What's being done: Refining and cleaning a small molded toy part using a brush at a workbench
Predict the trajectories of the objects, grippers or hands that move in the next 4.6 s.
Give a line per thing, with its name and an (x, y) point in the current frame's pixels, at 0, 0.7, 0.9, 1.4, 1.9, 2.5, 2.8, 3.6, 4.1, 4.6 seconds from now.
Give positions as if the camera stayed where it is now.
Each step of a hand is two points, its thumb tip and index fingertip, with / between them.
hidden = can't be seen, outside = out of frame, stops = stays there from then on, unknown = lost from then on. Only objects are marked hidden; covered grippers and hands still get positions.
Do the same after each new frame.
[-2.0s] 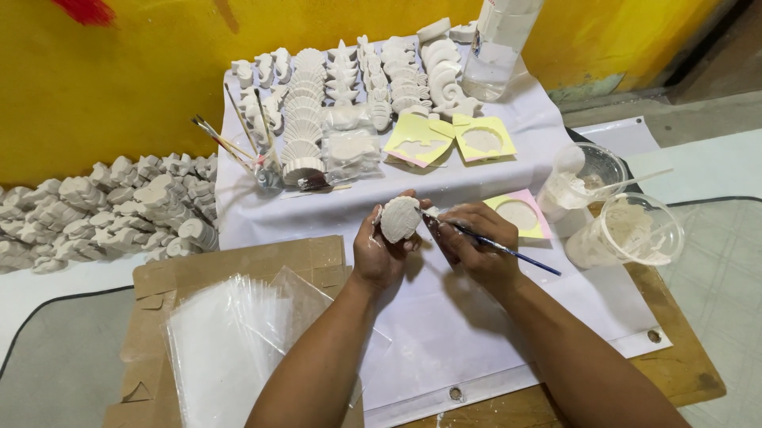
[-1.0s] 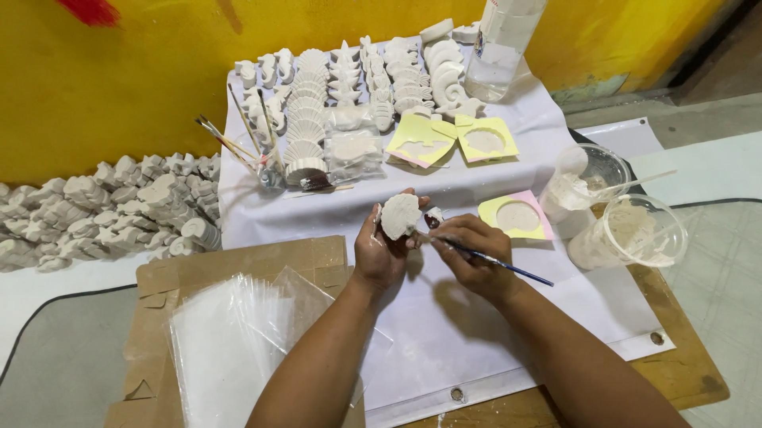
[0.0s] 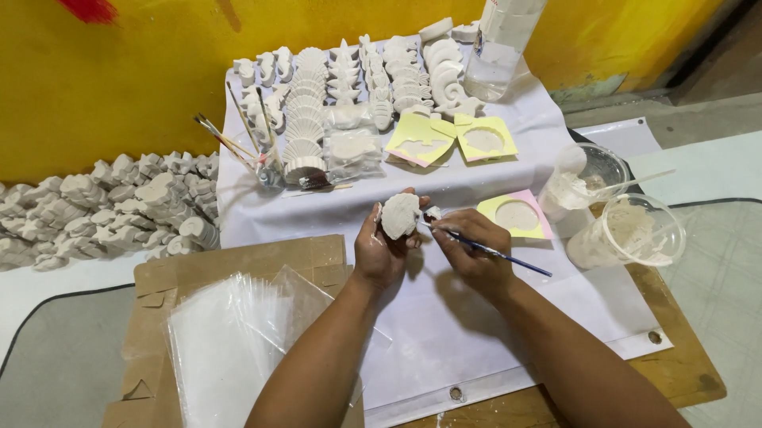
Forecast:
thin blue-handled paintbrush: (486, 248) (477, 255) (475, 255) (484, 246) (474, 257) (467, 267) (467, 264) (468, 270) (475, 258) (465, 270)
right hand: (434, 230)/(436, 231) (425, 242)/(428, 244) (426, 241)/(427, 242) (440, 226)/(439, 228) (424, 244)/(424, 246) (421, 246)/(421, 247) (421, 241)/(421, 240) (421, 246)/(421, 247) (431, 232)/(431, 231) (416, 249)/(418, 248)

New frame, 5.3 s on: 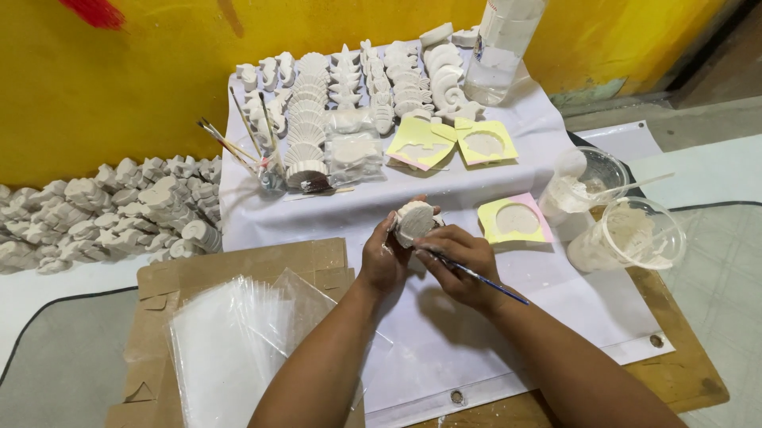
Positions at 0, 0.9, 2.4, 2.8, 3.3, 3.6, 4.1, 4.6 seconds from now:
white molded plaster seashell: (413, 222) (398, 224) (400, 225) (401, 225) (401, 227) (401, 226) (407, 230) (407, 233)
thin blue-handled paintbrush: (469, 272) (496, 227) (501, 229) (500, 231) (494, 240) (497, 238) (511, 213) (505, 218)
right hand: (418, 251)/(419, 249) (456, 213)/(448, 215) (462, 215)/(457, 219) (464, 214)/(457, 216) (445, 227)/(445, 233) (451, 223)/(449, 230) (477, 204)/(475, 211) (465, 211)/(462, 218)

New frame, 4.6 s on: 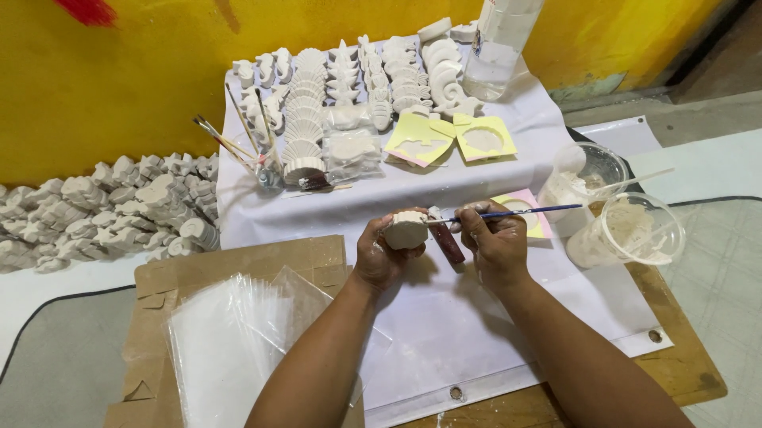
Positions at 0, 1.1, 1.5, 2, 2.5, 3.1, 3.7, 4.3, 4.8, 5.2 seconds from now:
white molded plaster seashell: (406, 229) (409, 232) (411, 233) (413, 235) (414, 235) (414, 234) (416, 236) stops
left hand: (389, 217)/(419, 206) (394, 224)/(426, 210) (397, 227)/(430, 213) (400, 228)/(432, 213) (400, 229)/(433, 214) (401, 230)/(431, 214) (403, 230)/(431, 216) (399, 230)/(435, 214) (401, 238)/(435, 217) (406, 237)/(437, 216)
right hand: (464, 207)/(460, 214) (461, 213)/(458, 222) (464, 212)/(461, 221) (464, 207)/(459, 216) (462, 216)/(459, 228) (463, 212)/(459, 222) (466, 208)/(461, 215) (458, 217)/(456, 229) (460, 209)/(456, 221) (450, 215)/(446, 229)

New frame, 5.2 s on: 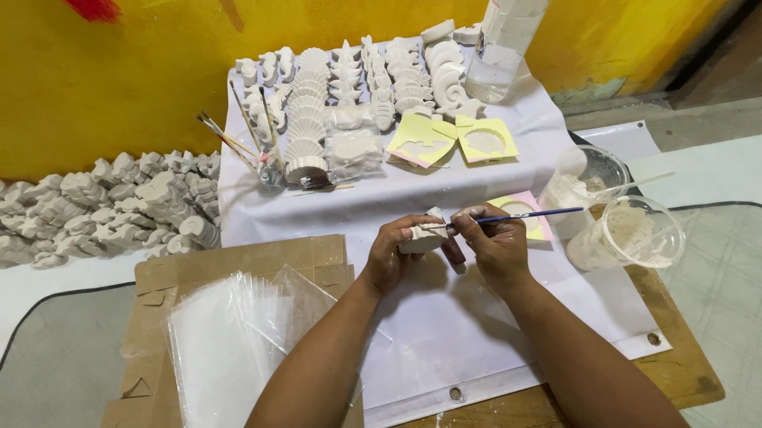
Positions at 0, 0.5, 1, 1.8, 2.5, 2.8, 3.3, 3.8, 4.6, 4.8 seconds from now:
white molded plaster seashell: (423, 238) (424, 237) (413, 222) (404, 203) stops
thin blue-handled paintbrush: (502, 218) (500, 218) (507, 207) (519, 175) (498, 156) (513, 163) (489, 157) (502, 165) (511, 251) (507, 254)
left hand: (408, 238)/(439, 217) (411, 237)/(441, 215) (397, 221)/(420, 191) (406, 220)/(385, 186) (407, 218)/(387, 185) (404, 216)/(386, 184) (403, 216)/(385, 184) (412, 221)/(386, 186) (428, 224)/(390, 187) (428, 224)/(389, 186)
right hand: (452, 216)/(449, 229) (449, 225)/(452, 237) (473, 202)/(469, 209) (462, 205)/(458, 208) (455, 218)/(452, 220) (457, 208)/(451, 223) (465, 213)/(451, 234) (449, 213)/(438, 215) (460, 220)/(455, 220) (478, 222)/(450, 206)

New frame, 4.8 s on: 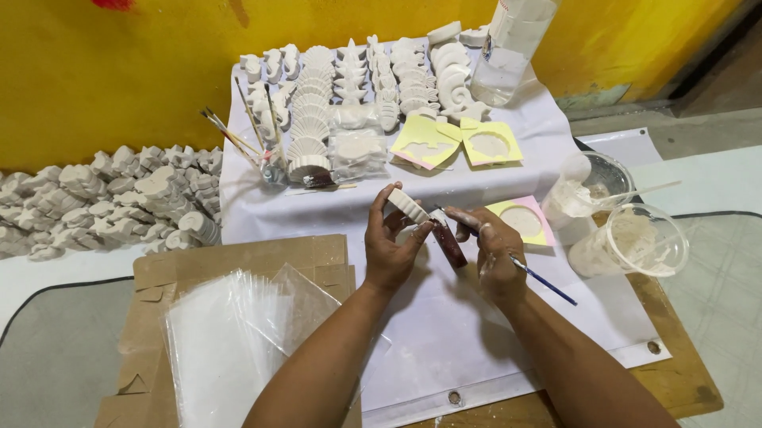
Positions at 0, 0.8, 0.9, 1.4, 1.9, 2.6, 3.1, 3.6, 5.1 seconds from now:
thin blue-handled paintbrush: (512, 259) (493, 249) (486, 254) (489, 252) (496, 250) (494, 256) (496, 251) (496, 251) (503, 241)
right hand: (484, 226)/(455, 210) (460, 225)/(461, 222) (447, 238)/(448, 237) (450, 235)/(453, 233) (461, 226)/(462, 226) (451, 234)/(454, 236) (465, 224)/(466, 225) (461, 230)/(461, 230) (459, 223)/(457, 226)

